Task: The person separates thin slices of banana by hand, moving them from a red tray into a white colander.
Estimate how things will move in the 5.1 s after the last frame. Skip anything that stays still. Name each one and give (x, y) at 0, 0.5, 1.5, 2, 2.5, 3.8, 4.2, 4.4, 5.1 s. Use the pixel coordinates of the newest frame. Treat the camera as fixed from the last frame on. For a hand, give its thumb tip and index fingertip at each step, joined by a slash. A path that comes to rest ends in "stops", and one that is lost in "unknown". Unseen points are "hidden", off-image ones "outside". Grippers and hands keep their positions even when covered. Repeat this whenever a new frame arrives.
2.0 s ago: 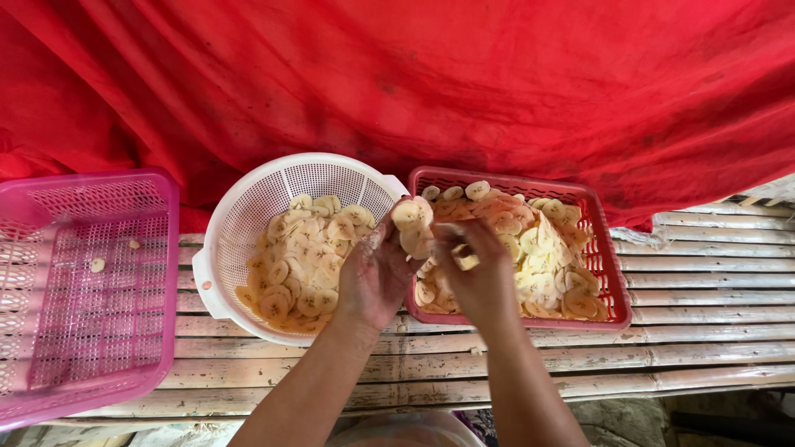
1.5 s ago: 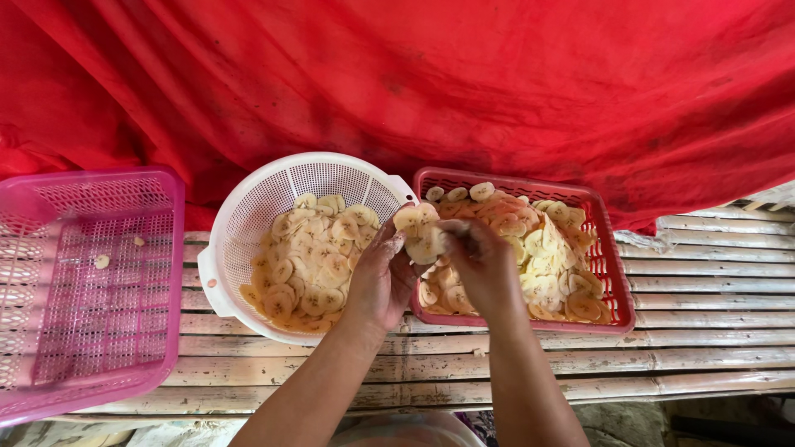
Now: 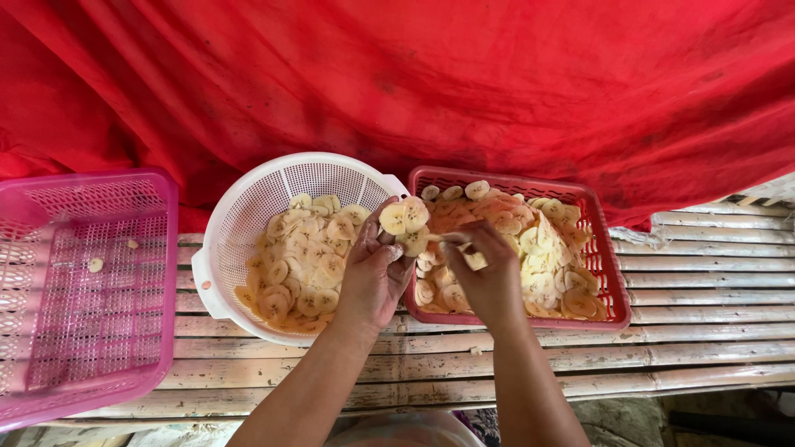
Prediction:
bunch of banana slices: (406, 223) (419, 230) (427, 251) (432, 254) (424, 251) (443, 244) (455, 237) hidden hidden
left hand: (398, 246)/(395, 204) (418, 253)/(422, 215) (418, 248)/(432, 237) (426, 263)/(428, 238) (407, 264)/(419, 223) (436, 238)/(440, 196) (451, 254)/(442, 229) (446, 242)/(447, 229) (361, 245)/(366, 244)
right hand: (445, 246)/(443, 239) (417, 243)/(428, 219) (442, 245)/(436, 224) (450, 236)/(450, 213) (495, 225)/(491, 209) (466, 244)/(466, 229) (471, 239)/(474, 222) (479, 243)/(482, 228) (576, 240)/(580, 231)

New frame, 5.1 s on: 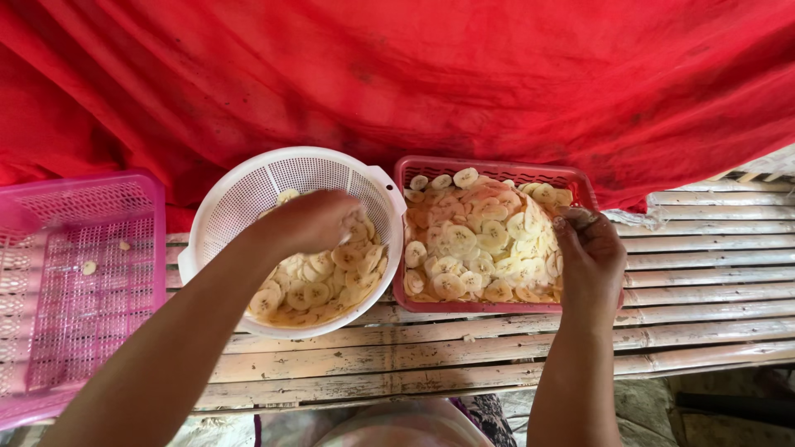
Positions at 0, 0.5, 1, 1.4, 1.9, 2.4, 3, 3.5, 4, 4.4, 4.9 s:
bunch of banana slices: hidden hidden hidden (367, 220) (414, 232) (438, 243) (450, 232) (446, 236) (464, 237) (473, 243) hidden
left hand: (345, 238)/(351, 236) (304, 278)/(345, 259) (325, 269)/(337, 260) (359, 225)/(373, 220) (415, 237)/(427, 228) (431, 238)/(449, 229) (431, 257)/(452, 222) (431, 239)/(440, 224) (461, 251)/(461, 226) (458, 248)/(459, 231) (335, 240)/(343, 207)
right hand: (561, 223)/(564, 214) (515, 225)/(515, 214) (491, 229)/(489, 217) (411, 234)/(412, 207) (491, 218)/(485, 207) (508, 223)/(506, 211) (458, 247)/(453, 230) (525, 222)/(530, 209) (471, 248)/(478, 224) (491, 248)/(494, 231) (530, 235)/(526, 224)

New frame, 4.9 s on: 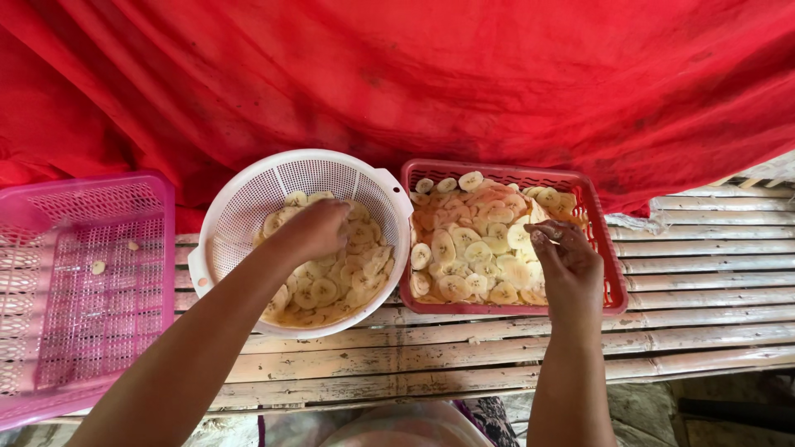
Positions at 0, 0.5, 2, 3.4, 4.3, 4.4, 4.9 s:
bunch of banana slices: hidden (333, 198) (450, 233) hidden hidden hidden hidden
left hand: (342, 241)/(349, 208) (335, 206)/(343, 194) (439, 248)/(456, 194) (346, 201)/(355, 194) (298, 208)/(301, 208) (283, 212)/(290, 200) (279, 215)/(292, 195)
right hand: (536, 236)/(533, 225) (505, 241)/(502, 230) (458, 248)/(468, 242) (498, 236)/(495, 226) (529, 229)/(530, 215) (528, 233)/(529, 219) (487, 241)/(485, 228)

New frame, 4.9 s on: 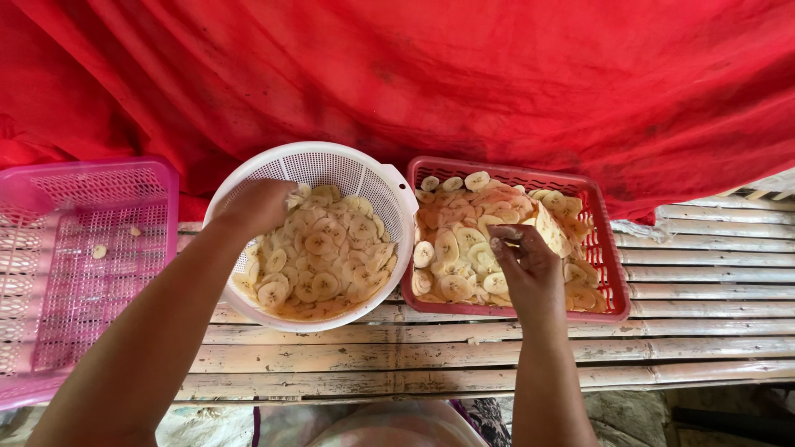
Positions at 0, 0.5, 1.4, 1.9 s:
bunch of banana slices: (299, 194) (397, 226) (444, 238) (448, 247)
left hand: (285, 207)/(299, 187) (389, 227)/(402, 212) (428, 232)/(441, 221) (443, 245)/(456, 230)
right hand: (494, 242)/(492, 230) (413, 243)/(419, 212) (460, 254)/(465, 245) (481, 239)/(478, 221)

